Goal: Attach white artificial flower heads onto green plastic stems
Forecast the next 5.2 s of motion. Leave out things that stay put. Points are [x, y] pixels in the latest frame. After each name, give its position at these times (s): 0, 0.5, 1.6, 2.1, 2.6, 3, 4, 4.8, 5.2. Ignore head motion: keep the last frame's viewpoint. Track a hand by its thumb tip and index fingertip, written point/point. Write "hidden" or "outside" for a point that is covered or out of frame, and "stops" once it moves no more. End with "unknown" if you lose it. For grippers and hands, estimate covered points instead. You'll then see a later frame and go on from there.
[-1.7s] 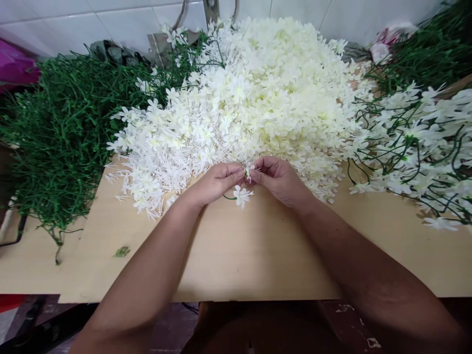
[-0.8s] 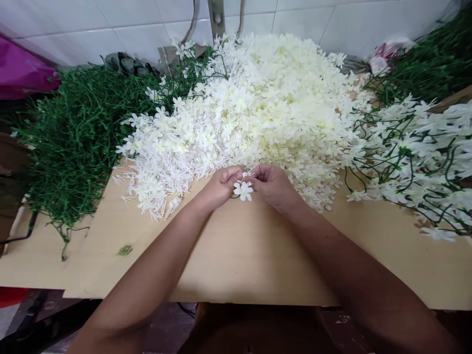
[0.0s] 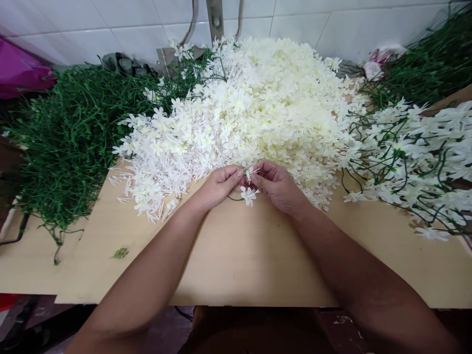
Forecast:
green stem with white flowers: [244, 191] [244, 189] hidden outside outside outside hidden hidden hidden
green plastic forked stem: [223, 74] [223, 74] hidden hidden [205, 62] [261, 164] [214, 246] stops
left hand: [253, 171]/[242, 187] [254, 173]/[242, 187] [251, 172]/[251, 183] [249, 175]/[251, 186] [249, 175]/[251, 185] [249, 176]/[247, 162] [233, 228]/[221, 227] [234, 182]/[228, 185] [228, 187]/[226, 185]

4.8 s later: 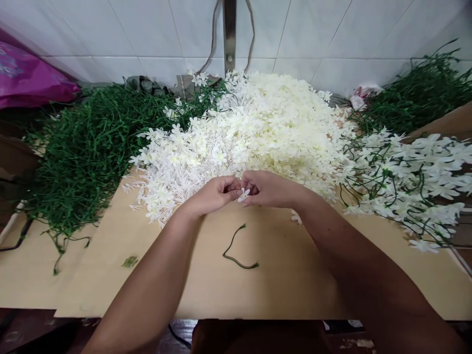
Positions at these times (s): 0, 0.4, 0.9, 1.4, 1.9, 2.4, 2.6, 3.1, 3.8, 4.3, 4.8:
white artificial flower head: hidden hidden [259, 158] [245, 185] [241, 180] [238, 174] [237, 174] [239, 175] [241, 177] [244, 174] [245, 174]
left hand: [246, 192]/[239, 195] [239, 197]/[236, 195] [244, 194]/[243, 192] [246, 189]/[241, 188] [241, 181]/[238, 180] [234, 174]/[232, 172] [234, 175]/[233, 173] [237, 175]/[233, 173] [244, 177]/[238, 175] [244, 168]/[241, 170] [246, 181]/[241, 179]
right hand: [244, 201]/[246, 190] [226, 164]/[228, 164] [249, 168]/[255, 169] [243, 168]/[251, 172] [259, 162]/[258, 163] [249, 177]/[243, 174] [251, 173]/[246, 170] [250, 170]/[248, 171] [247, 175]/[245, 180] [242, 175]/[249, 177] [241, 177]/[248, 172]

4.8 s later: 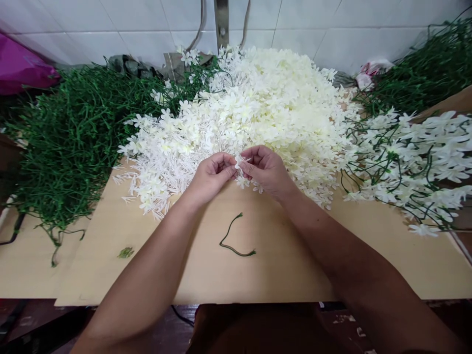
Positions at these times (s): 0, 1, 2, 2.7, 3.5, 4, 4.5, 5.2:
green plastic forked stem: [221, 244] [231, 232] [244, 229] [235, 228] [240, 235] [245, 232] [237, 238] [240, 241]
white artificial flower head: [239, 161] [270, 202] [267, 199] [257, 203] [263, 202] [268, 202] [266, 206] [264, 210]
left hand: [241, 168]/[235, 167] [247, 210]/[240, 210] [273, 210]/[258, 203] [264, 209]/[253, 206] [272, 203]/[262, 211] [264, 204]/[259, 216] [269, 207]/[252, 220] [267, 208]/[253, 224]
right hand: [235, 164]/[243, 159] [271, 211]/[270, 202] [276, 208]/[268, 199] [258, 206]/[266, 204] [263, 206]/[268, 199] [270, 209]/[267, 197] [269, 211]/[271, 208] [263, 218]/[269, 212]

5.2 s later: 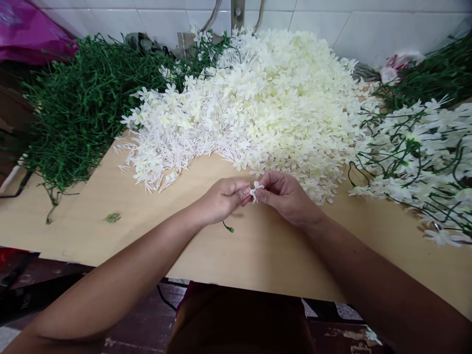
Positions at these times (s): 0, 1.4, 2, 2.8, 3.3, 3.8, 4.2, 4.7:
green plastic forked stem: [225, 218] [223, 220] [225, 221] [225, 220] [229, 222] [224, 188] stops
left hand: [259, 188]/[242, 204] [255, 192]/[242, 207] [257, 189]/[242, 203] [256, 191]/[250, 206] [255, 188]/[245, 204] [218, 168]/[216, 182] [218, 172]/[216, 187] [231, 164]/[237, 158]
right hand: [251, 195]/[261, 194] [251, 202]/[263, 194] [251, 196]/[263, 190] [251, 199]/[261, 192] [251, 193]/[259, 191] [231, 158]/[230, 158] [244, 142]/[244, 137] [270, 147]/[283, 149]

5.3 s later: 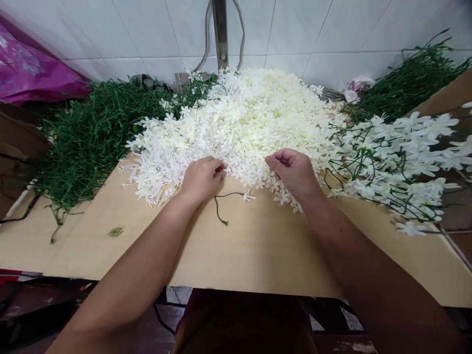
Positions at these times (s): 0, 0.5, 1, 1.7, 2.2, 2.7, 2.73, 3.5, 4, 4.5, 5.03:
green plastic forked stem: [217, 197] [217, 197] [217, 197] [217, 197] [217, 197] [217, 197] [217, 197] [217, 197] [223, 199] [228, 182] [227, 197]
white artificial flower head: [247, 197] [247, 197] [247, 197] [247, 197] [247, 197] [247, 197] [247, 197] [247, 197] [247, 197] [250, 186] [248, 198]
white artificial flower head: hidden [234, 175] [241, 178] [240, 178] [239, 181] [242, 179] [242, 179] [243, 180] [255, 177] [253, 174] [245, 176]
left hand: [222, 172]/[224, 171] [238, 174]/[232, 173] [245, 179]/[239, 178] [245, 179]/[237, 177] [249, 182]/[240, 178] [248, 180]/[239, 176] [248, 180]/[240, 175] [250, 181]/[240, 175] [215, 219]/[224, 225] [244, 175]/[237, 173] [247, 175]/[236, 184]
right hand: [262, 159]/[269, 163] [245, 174]/[245, 176] [248, 173]/[244, 181] [247, 174]/[245, 181] [243, 179]/[244, 183] [239, 181]/[246, 178] [239, 181]/[246, 178] [236, 182]/[246, 183] [247, 178]/[257, 177] [253, 173]/[256, 174] [245, 173]/[250, 178]

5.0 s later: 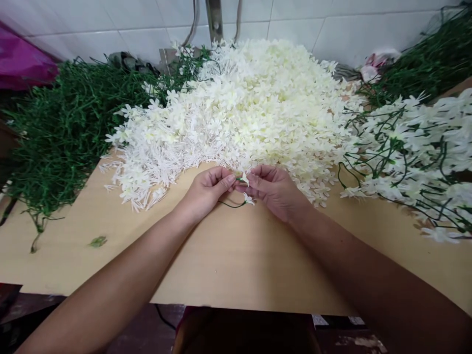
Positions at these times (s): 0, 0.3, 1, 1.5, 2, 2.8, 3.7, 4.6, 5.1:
green plastic forked stem: [223, 201] [219, 207] [217, 210] [217, 207] [213, 211] [215, 213] [220, 213] [221, 214] [257, 170]
white artificial flower head: [249, 200] [243, 223] [237, 229] [239, 228] [231, 231] [233, 228] [238, 228] [236, 225] [262, 216]
white artificial flower head: [245, 178] [243, 181] [238, 188] [237, 181] [239, 181] [241, 190] [240, 190] [239, 189] [288, 169]
left hand: [247, 176]/[234, 185] [246, 178]/[233, 186] [249, 190]/[231, 193] [244, 178]/[230, 187] [244, 179]/[233, 188] [246, 184]/[232, 193] [236, 185]/[232, 192] [239, 184]/[230, 198] [233, 165]/[241, 182]
right hand: [245, 176]/[250, 178] [237, 179]/[249, 179] [229, 193]/[247, 189] [233, 181]/[246, 183] [239, 188]/[239, 187] [235, 194]/[243, 191] [233, 193]/[244, 191] [233, 191]/[244, 189] [289, 172]/[295, 171]

